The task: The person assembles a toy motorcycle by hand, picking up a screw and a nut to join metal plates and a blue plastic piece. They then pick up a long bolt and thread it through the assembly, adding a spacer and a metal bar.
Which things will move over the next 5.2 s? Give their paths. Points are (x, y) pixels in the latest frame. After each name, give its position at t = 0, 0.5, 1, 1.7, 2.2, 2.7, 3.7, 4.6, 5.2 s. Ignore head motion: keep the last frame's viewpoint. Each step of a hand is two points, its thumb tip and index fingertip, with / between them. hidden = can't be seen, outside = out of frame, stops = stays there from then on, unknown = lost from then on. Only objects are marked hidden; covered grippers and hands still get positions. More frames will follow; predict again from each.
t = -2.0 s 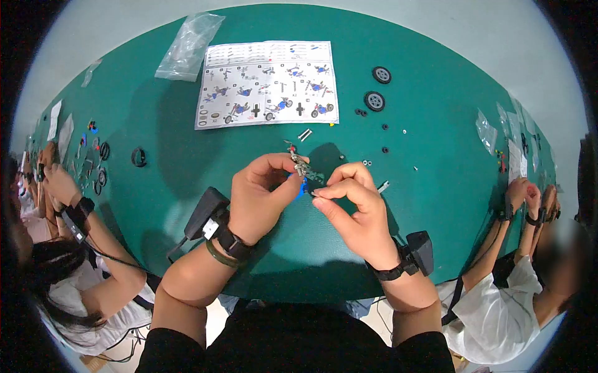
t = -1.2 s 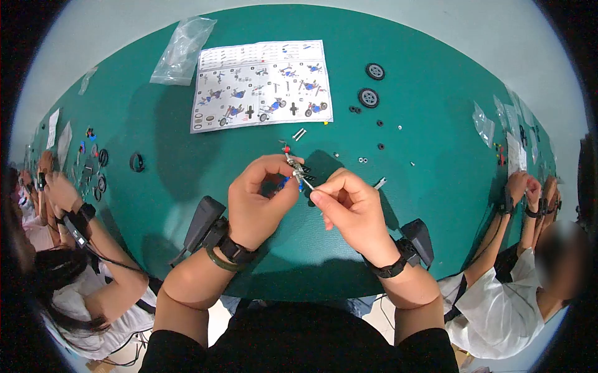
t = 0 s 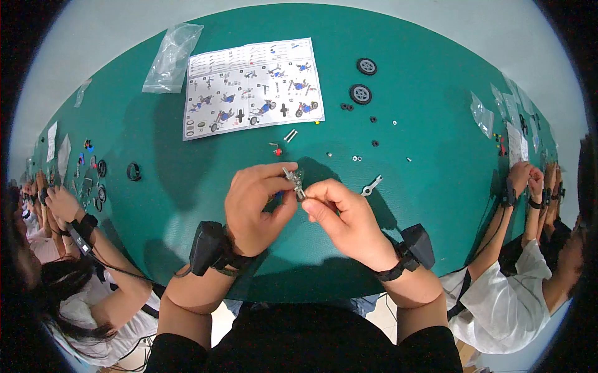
blue and metal toy motorcycle assembly: (292, 184) (297, 184) (296, 184) (299, 186) (300, 186) (301, 186) (301, 188) (304, 189) (299, 185)
thin metal screwdriver: (303, 194) (306, 195) (307, 196) (309, 197) (311, 199) hidden hidden hidden (317, 186)
left hand: (290, 192)/(290, 184) (290, 195)/(292, 188) (290, 196)/(290, 188) (292, 197)/(293, 190) (294, 198)/(294, 191) (294, 198)/(294, 191) (293, 196)/(293, 191) (294, 198)/(296, 195) (296, 199)/(296, 189)
right hand: (303, 206)/(308, 204) (309, 205)/(313, 202) (306, 204)/(314, 206) (308, 205)/(315, 207) (309, 205)/(313, 206) (310, 203)/(309, 208) (306, 208)/(312, 204) (308, 208)/(314, 209) (325, 191)/(326, 190)

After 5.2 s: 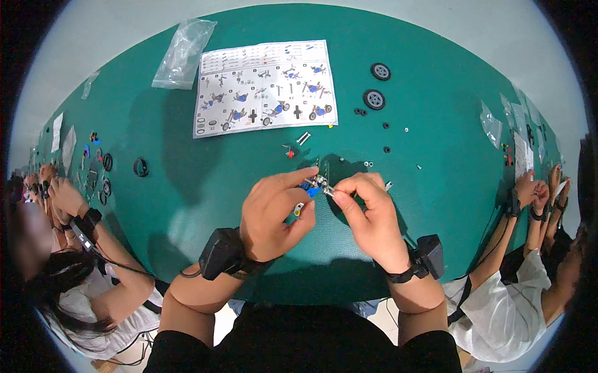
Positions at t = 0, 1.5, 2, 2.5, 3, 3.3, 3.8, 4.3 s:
blue and metal toy motorcycle assembly: (312, 189) (309, 208) (308, 211) (315, 212) (314, 211) (309, 209) (310, 201) (312, 209)
thin metal screwdriver: (330, 191) (335, 186) (324, 189) (324, 188) (338, 185) (344, 187) (343, 169) (343, 167)
left hand: (308, 203)/(309, 194) (309, 193)/(309, 183) (311, 196)/(309, 186) (316, 208)/(313, 188) (314, 202)/(317, 187) (308, 198)/(318, 185) (303, 188)/(317, 171) (309, 190)/(314, 174)
right hand: (337, 196)/(339, 195) (329, 191)/(336, 184) (330, 189)/(339, 191) (331, 185)/(335, 186) (332, 189)/(332, 185) (340, 190)/(339, 183) (322, 205)/(331, 190) (327, 194)/(331, 187)

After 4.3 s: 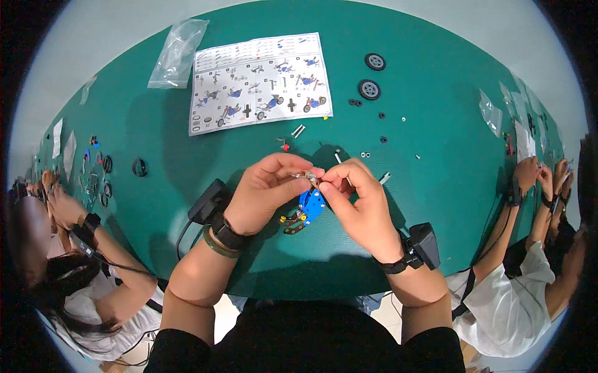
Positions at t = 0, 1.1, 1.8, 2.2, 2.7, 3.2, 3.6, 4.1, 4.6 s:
thin metal screwdriver: (338, 159) (336, 162) (336, 184) (331, 186) (329, 181) (325, 184) stops
left hand: (304, 184)/(309, 167) (309, 196)/(312, 186) (305, 192)/(308, 181) (307, 193)/(309, 183) (307, 193)/(310, 183) (302, 196)/(304, 182) stops
right hand: (323, 187)/(326, 180) (333, 183)/(327, 178) (343, 187)/(337, 180) (346, 180)/(340, 176) (342, 181)/(339, 175) (334, 188)/(340, 181) (335, 190)/(341, 184) (334, 185)/(338, 181) (335, 184)/(336, 189)

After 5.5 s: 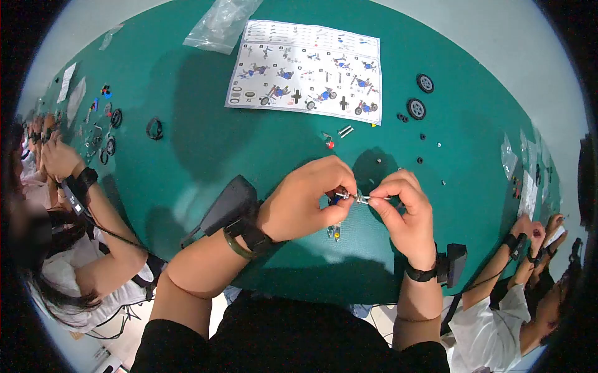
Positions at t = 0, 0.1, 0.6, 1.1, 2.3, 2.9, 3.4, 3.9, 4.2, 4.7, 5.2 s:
blue and metal toy motorcycle assembly: (338, 202) (338, 201) (348, 211) (349, 212) (349, 214) (350, 218) (347, 206) (348, 197) (347, 196) (349, 189) (349, 190)
thin metal screwdriver: (370, 198) (369, 198) (365, 196) (363, 197) (362, 200) (374, 204) (418, 184) (427, 174) hidden hidden hidden
small flat metal wrench: hidden hidden hidden hidden (444, 212) (444, 212) (444, 212) (408, 204) (399, 186) (379, 195) (377, 193)
left hand: (346, 205)/(352, 193) (346, 204)/(352, 192) (346, 199)/(351, 188) (344, 202)/(351, 190) (346, 204)/(351, 196) (346, 208)/(355, 196) (342, 195)/(349, 185) (350, 197)/(352, 174) (347, 191)/(348, 169) (347, 184)/(355, 159) (347, 187)/(353, 160)
right hand: (371, 202)/(378, 196) (371, 202)/(379, 197) (370, 202)/(377, 194) (369, 204)/(375, 199) (366, 209)/(368, 203) (366, 209)/(374, 203) (416, 200)/(407, 182) (410, 205)/(415, 199) (398, 196)/(403, 196) (372, 206)/(382, 210) (365, 203)/(376, 205)

